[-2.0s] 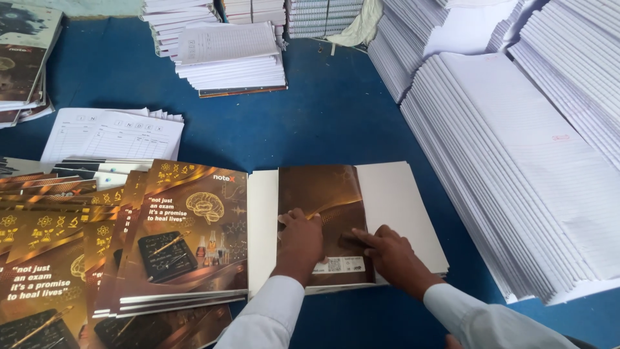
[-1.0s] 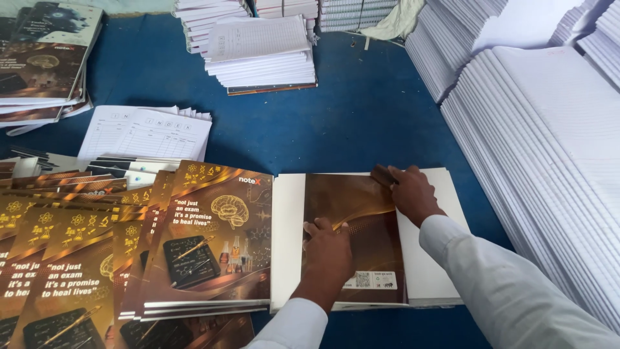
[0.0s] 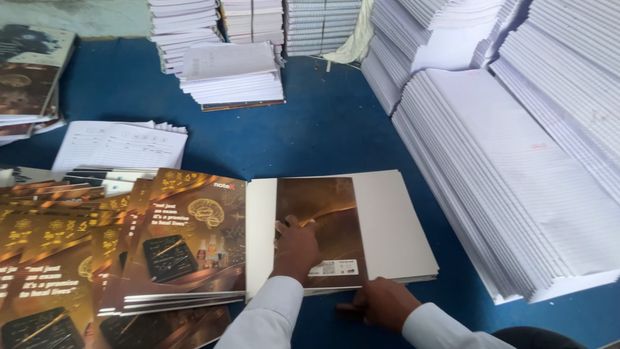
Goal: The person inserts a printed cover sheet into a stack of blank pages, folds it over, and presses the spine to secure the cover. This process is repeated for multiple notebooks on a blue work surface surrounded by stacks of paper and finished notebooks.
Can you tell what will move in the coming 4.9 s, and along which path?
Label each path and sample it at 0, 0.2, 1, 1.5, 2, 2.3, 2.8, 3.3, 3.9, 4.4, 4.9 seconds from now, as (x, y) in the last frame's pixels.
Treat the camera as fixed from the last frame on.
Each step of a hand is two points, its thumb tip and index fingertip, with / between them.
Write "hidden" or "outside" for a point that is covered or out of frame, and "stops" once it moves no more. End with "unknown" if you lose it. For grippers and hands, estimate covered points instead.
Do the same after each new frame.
dark wooden creasing block: (360, 310) (373, 324) stops
brown printed cover sheet with white inside: (319, 230) (319, 229) (299, 223) (253, 189) (196, 219) (195, 230) (188, 228) stops
brown printed cover sheet with white inside: (389, 223) (389, 223) (389, 223) (389, 223) (389, 223) (332, 225) (331, 224) (331, 225) (333, 217) (328, 222) (322, 215)
left hand: (316, 252)/(312, 219) (317, 255)/(312, 219) (350, 251)/(323, 206) (247, 232)/(223, 187) (166, 244)/(148, 214) (155, 252)/(133, 226) (229, 232)/(208, 235) (255, 248)/(237, 236) (250, 232)/(243, 227) (271, 237)/(268, 236) (279, 242)/(275, 229)
right hand: (367, 318)/(361, 313) (366, 303)/(367, 299) (355, 221)/(346, 236) (379, 236)/(398, 237) (400, 236)/(430, 239) (405, 234)/(435, 228) (406, 234)/(428, 224) (414, 223)/(430, 215) (427, 213)/(430, 207) (407, 197)/(401, 195) (341, 231)/(359, 189)

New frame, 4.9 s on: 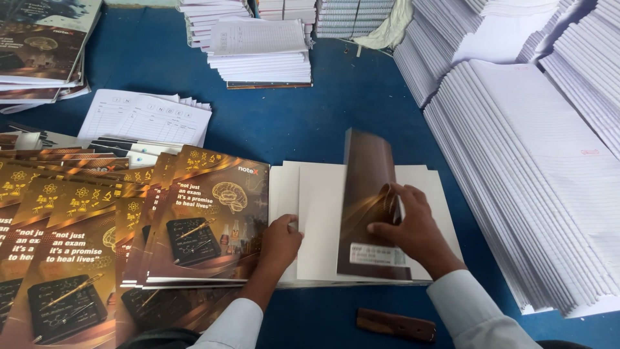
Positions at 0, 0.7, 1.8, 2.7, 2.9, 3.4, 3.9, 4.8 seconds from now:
dark wooden creasing block: (395, 325) (395, 325) (395, 325) (395, 325) (387, 323) (375, 258) (381, 243) (372, 167)
brown printed cover sheet with white inside: (368, 211) (344, 216) (343, 218) (341, 219) (342, 218) (339, 218) (343, 218) (342, 225)
left hand: (301, 233)/(297, 219) (295, 227)/(297, 220) (295, 226)/(297, 215) (328, 253)/(323, 228) (329, 254)/(322, 227) (325, 239)/(329, 224) (325, 240)/(331, 223) (323, 238)/(330, 218)
right hand: (370, 227)/(390, 185) (330, 229)/(354, 191) (323, 228)/(349, 196) (376, 296)/(381, 286) (393, 334)/(390, 312) (383, 260)/(365, 241) (385, 241)/(371, 222) (373, 171)/(370, 152)

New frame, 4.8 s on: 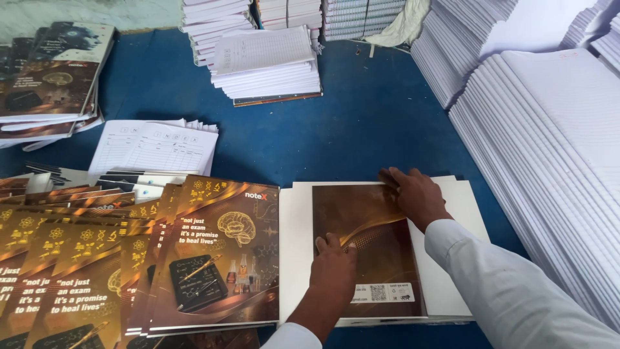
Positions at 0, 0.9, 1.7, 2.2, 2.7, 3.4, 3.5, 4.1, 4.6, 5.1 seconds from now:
dark wooden creasing block: (395, 182) (421, 291) (430, 346) stops
brown printed cover sheet with white inside: (365, 248) (366, 244) (364, 245) (366, 244) (341, 232) (303, 199) (292, 194) (225, 234) (220, 240) (220, 240)
brown printed cover sheet with white inside: (459, 208) (459, 208) (459, 208) (459, 208) (459, 208) (459, 208) (459, 208) (459, 208) (388, 242) (399, 244)
left hand: (344, 268)/(350, 243) (349, 267)/(348, 241) (347, 266)/(350, 242) (351, 281)/(346, 249) (400, 245)/(361, 228) (320, 236)/(306, 241) (292, 237)/(282, 250) (182, 251)/(165, 268) (234, 250)/(222, 233) (294, 246)/(291, 236)
right hand: (396, 188)/(392, 167) (431, 302)/(410, 287) (422, 294)/(432, 274) (424, 294)/(426, 274) (396, 282)/(397, 244) (382, 301)/(371, 281) (392, 287)/(389, 270) (472, 261)/(500, 269) (517, 266)/(496, 236) (519, 234)/(519, 230)

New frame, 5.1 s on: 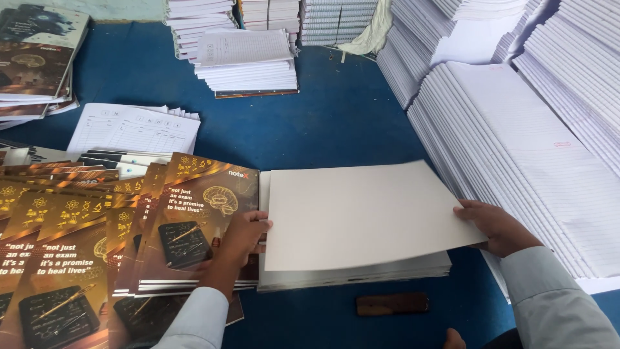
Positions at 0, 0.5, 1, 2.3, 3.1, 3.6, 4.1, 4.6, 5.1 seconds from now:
dark wooden creasing block: (392, 304) (392, 304) (392, 304) (392, 304) (392, 304) (392, 304) (389, 306) (368, 271) (367, 251)
brown printed cover sheet with white inside: (362, 215) (353, 214) (343, 203) (312, 213) (315, 211) (320, 213) (332, 220) (331, 218) (328, 215)
left hand: (273, 221)/(270, 215) (290, 229)/(288, 220) (291, 229)/(290, 220) (291, 229)/(287, 223) (298, 224)/(296, 226) (325, 261)/(311, 234) (326, 260)/(309, 220) (324, 259)/(321, 210) (321, 259)/(321, 211)
right hand: (456, 207)/(458, 206) (403, 198)/(402, 196) (357, 213)/(367, 185) (313, 235)/(334, 197) (313, 231)/(335, 200) (346, 222)/(355, 228) (398, 311)/(395, 294) (380, 274)/(364, 264) (377, 253)/(361, 237)

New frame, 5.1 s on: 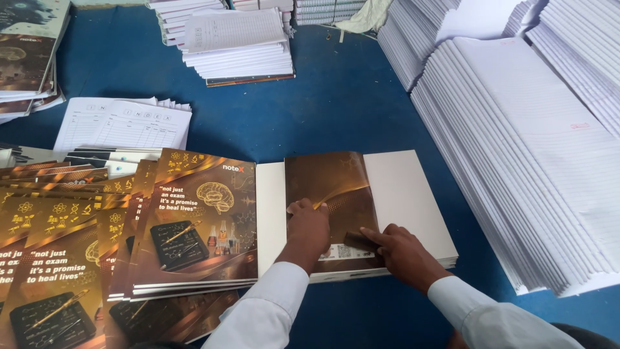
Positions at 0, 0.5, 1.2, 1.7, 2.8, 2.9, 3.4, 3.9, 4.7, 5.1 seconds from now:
dark wooden creasing block: (370, 244) (360, 190) (356, 158) (370, 225) (387, 306) stops
brown printed cover sheet with white inside: (330, 210) (333, 215) (335, 219) (332, 214) (331, 213) (332, 213) (314, 211) (283, 192) (217, 206) (206, 216)
left hand: (323, 253)/(322, 204) (320, 250)/(321, 205) (322, 245)/(321, 207) (321, 220)/(322, 202) (323, 233)/(322, 210) (322, 229)/(323, 212) (384, 247)/(331, 204) (326, 225)/(286, 186) (187, 236)/(164, 205) (187, 240)/(160, 214)
right hand: (381, 247)/(364, 230) (372, 196)/(359, 180) (369, 163)/(358, 149) (381, 227)/(362, 212) (379, 234)/(385, 227) (376, 229)/(382, 225) (362, 215)/(355, 228) (347, 212)/(335, 220) (433, 236)/(444, 226) (420, 227)/(440, 222)

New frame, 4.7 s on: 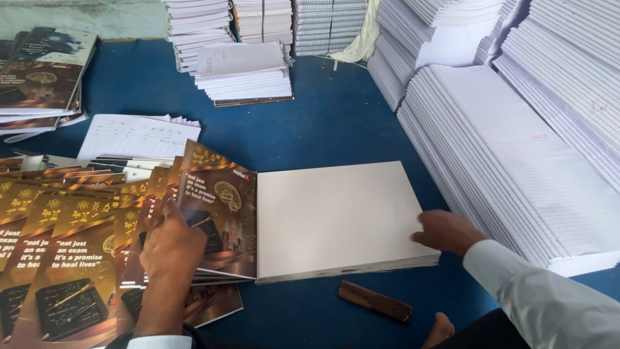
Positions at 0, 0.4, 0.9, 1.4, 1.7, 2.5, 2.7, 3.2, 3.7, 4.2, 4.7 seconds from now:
brown printed cover sheet with white inside: (217, 210) (206, 220) (201, 221) stops
brown printed cover sheet with white inside: (339, 218) (339, 218) (348, 205) (354, 199) (355, 193) (335, 190) (333, 187) (317, 202) (312, 203) stops
left hand: (189, 231)/(170, 204) (189, 237)/(166, 214) (260, 233)/(245, 209) (271, 219)/(268, 219) (279, 220)/(278, 223) (291, 224)/(286, 225) (291, 225)/(287, 225) stops
right hand: (414, 237)/(424, 229) (405, 231)/(424, 228) (412, 209)/(425, 209) (426, 197)/(434, 192) (434, 173)/(428, 184) (363, 196)/(371, 182) (352, 212)/(364, 175) (325, 230)/(339, 187) (324, 233)/(338, 192) (323, 236)/(336, 197) (321, 232)/(337, 200)

